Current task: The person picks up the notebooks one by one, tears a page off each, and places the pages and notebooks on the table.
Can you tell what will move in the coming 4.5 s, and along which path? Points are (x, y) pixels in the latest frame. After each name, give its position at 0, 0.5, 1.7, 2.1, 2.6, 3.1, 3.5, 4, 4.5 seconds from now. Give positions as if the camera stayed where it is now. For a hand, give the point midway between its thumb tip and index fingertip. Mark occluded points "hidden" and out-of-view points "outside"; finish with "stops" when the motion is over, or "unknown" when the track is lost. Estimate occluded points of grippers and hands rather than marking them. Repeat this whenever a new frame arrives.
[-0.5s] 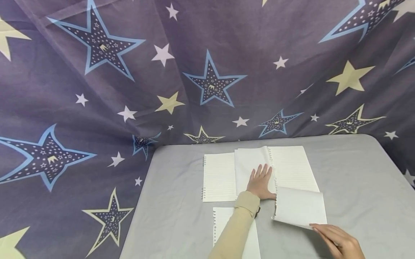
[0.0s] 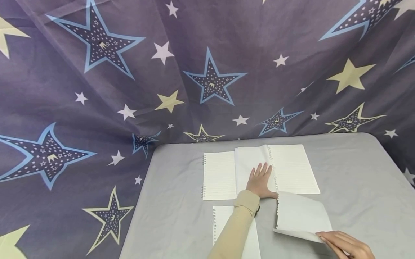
torn white lined page: (302, 217) (311, 234) (306, 219) (303, 228) (300, 228) (294, 229) stops
left hand: (268, 180) (270, 180) (277, 212) (278, 225) (277, 228) (266, 217) (250, 194) (240, 180) (232, 175)
right hand: (315, 237) (319, 229) (311, 188) (300, 198) (295, 200) (294, 197) (276, 186) (262, 187) (258, 187)

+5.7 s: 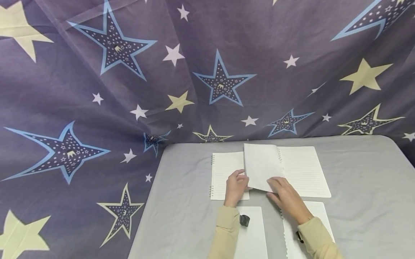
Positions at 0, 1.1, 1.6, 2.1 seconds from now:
spiral notebook with gray lettered cover: (285, 170) (293, 170) (297, 170) (298, 167)
left hand: (241, 172) (264, 166) (275, 173) (282, 181)
right hand: (262, 186) (268, 175) (279, 175) (297, 176)

